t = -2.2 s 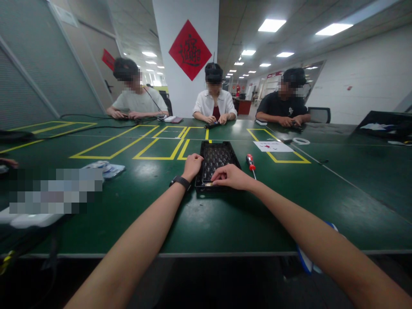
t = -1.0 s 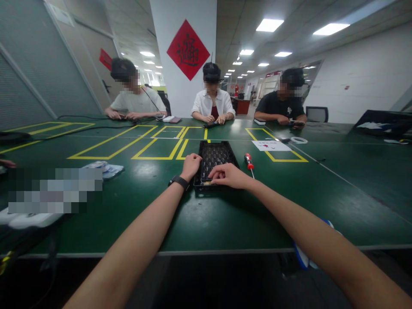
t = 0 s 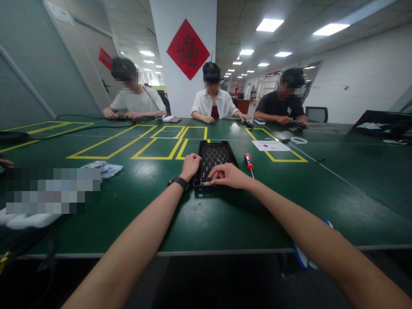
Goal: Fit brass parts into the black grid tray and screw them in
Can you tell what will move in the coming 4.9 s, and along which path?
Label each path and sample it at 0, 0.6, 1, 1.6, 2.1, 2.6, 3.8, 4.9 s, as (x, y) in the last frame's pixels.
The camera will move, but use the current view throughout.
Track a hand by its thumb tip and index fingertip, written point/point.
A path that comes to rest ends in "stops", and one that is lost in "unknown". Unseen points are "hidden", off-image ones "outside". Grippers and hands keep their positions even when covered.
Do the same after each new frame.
left hand: (199, 158)/(201, 160) (198, 158)/(201, 160) (199, 158)/(201, 160) (199, 158)/(202, 160) (198, 157)/(201, 159) (211, 168)/(210, 167) (202, 159)/(200, 153) (199, 161)/(200, 155)
right hand: (213, 184)/(211, 179) (213, 184)/(210, 179) (213, 184)/(210, 179) (212, 184)/(210, 180) (212, 183)/(211, 181) (218, 162)/(216, 166) (210, 173)/(208, 172) unknown

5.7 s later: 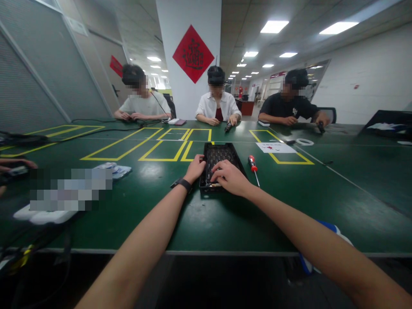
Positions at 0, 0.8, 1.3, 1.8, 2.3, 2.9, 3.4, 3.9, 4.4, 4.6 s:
red and black screwdriver: (254, 167) (254, 161) (255, 158) (237, 151) stops
left hand: (203, 163)/(204, 157) (204, 163)/(204, 156) (208, 169)/(209, 158) (215, 165)/(218, 164) (223, 172)/(221, 174) stops
right hand: (218, 177)/(212, 182) (234, 160)/(231, 160) (251, 156)/(253, 163) (235, 150)/(230, 154) (235, 152)/(228, 153) stops

